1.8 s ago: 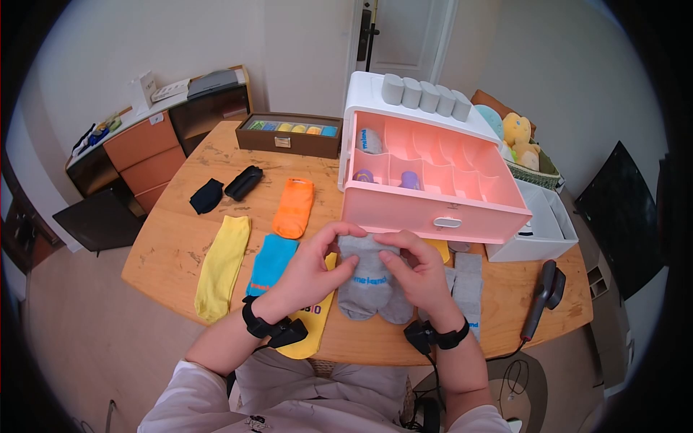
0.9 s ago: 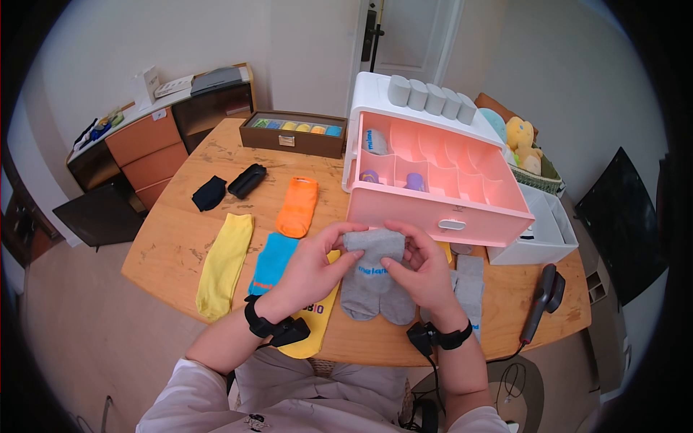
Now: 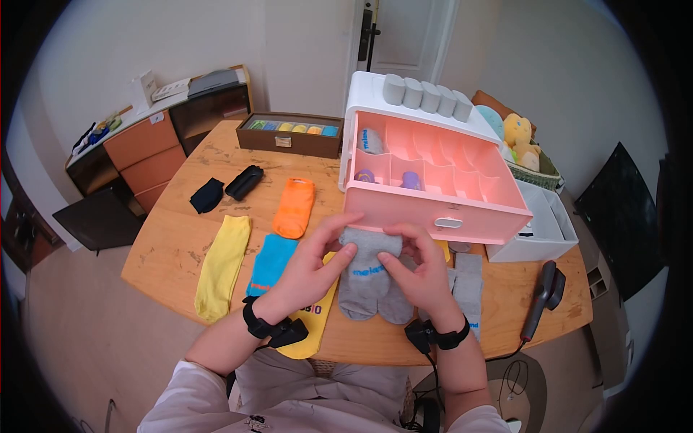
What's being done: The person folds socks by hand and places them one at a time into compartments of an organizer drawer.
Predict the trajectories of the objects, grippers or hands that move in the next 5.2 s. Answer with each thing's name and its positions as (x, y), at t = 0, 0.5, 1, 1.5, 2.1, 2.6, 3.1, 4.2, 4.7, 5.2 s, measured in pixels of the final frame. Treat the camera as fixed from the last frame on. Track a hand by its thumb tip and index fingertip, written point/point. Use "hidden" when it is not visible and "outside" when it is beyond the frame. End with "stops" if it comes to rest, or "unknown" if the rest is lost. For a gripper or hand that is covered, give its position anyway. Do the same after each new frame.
gray sock with blue lettering: (369, 263) (364, 264) (370, 258) (372, 257) (371, 256) (373, 253) (375, 253) (370, 256) (377, 259) (368, 246)
left hand: (353, 248)/(359, 220) (366, 270)/(360, 232) (362, 269)/(365, 235) (359, 268)/(361, 237) (360, 260)/(362, 238) (363, 267)/(365, 234) (360, 260)/(367, 234) (366, 276)/(356, 243) (366, 284)/(359, 246) (350, 281)/(349, 253)
right hand: (381, 255)/(386, 230) (377, 265)/(375, 249) (378, 268)/(379, 238) (377, 265)/(381, 234) (377, 264)/(387, 236) (382, 259)/(389, 236) (391, 263)/(386, 232) (372, 273)/(378, 234) (383, 280)/(387, 241) (396, 254)/(398, 245)

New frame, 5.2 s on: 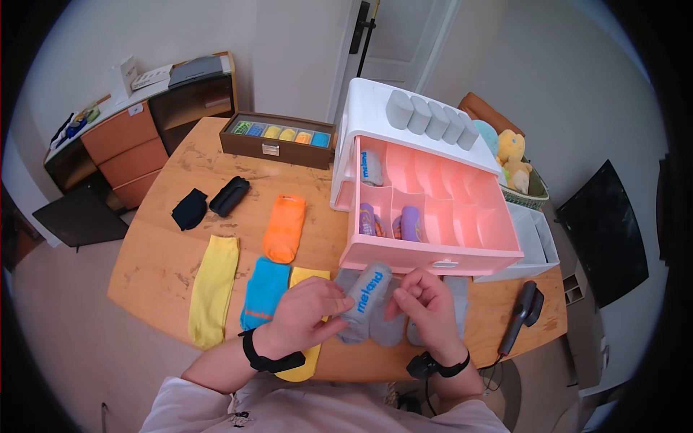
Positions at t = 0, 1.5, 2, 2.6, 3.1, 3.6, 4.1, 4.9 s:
gray sock with blue lettering: (368, 291) (401, 170) (394, 171) (396, 175) (392, 172) (391, 169) (400, 176) (400, 176)
left hand: (349, 322)/(352, 302) (355, 310)/(364, 299) (358, 317)/(365, 306) (358, 315)/(366, 303) (360, 317)/(366, 309) (360, 317)/(365, 309) (357, 311)/(364, 303) (384, 319)/(405, 297)
right hand: (395, 297)/(396, 287) (402, 168)/(406, 180) (399, 177)/(401, 179) (404, 180)/(408, 189) (404, 187)/(414, 190) (397, 177)/(396, 176) (415, 179)/(418, 168) (470, 313)/(478, 305)

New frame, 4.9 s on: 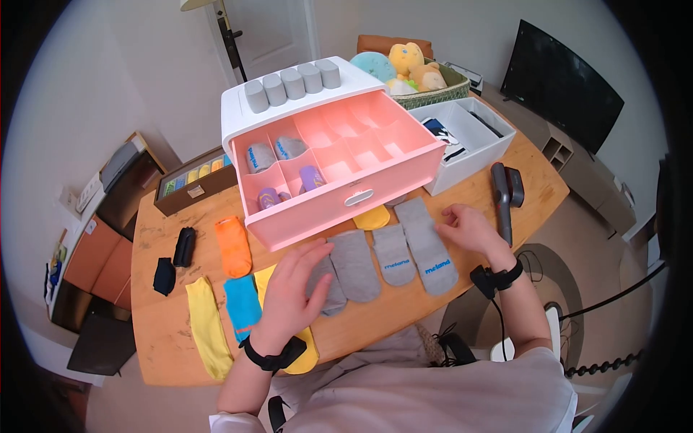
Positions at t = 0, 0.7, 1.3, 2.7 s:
small gray sock with blue lettering: (393, 255) (393, 256) (317, 265) (319, 257)
left hand: (328, 277)/(329, 248) (319, 267)/(324, 252) (313, 264)/(303, 242) (309, 270)/(308, 242)
right hand: (438, 227)/(446, 216) (396, 249)/(402, 231) (321, 265)/(319, 242) (330, 258)/(316, 236)

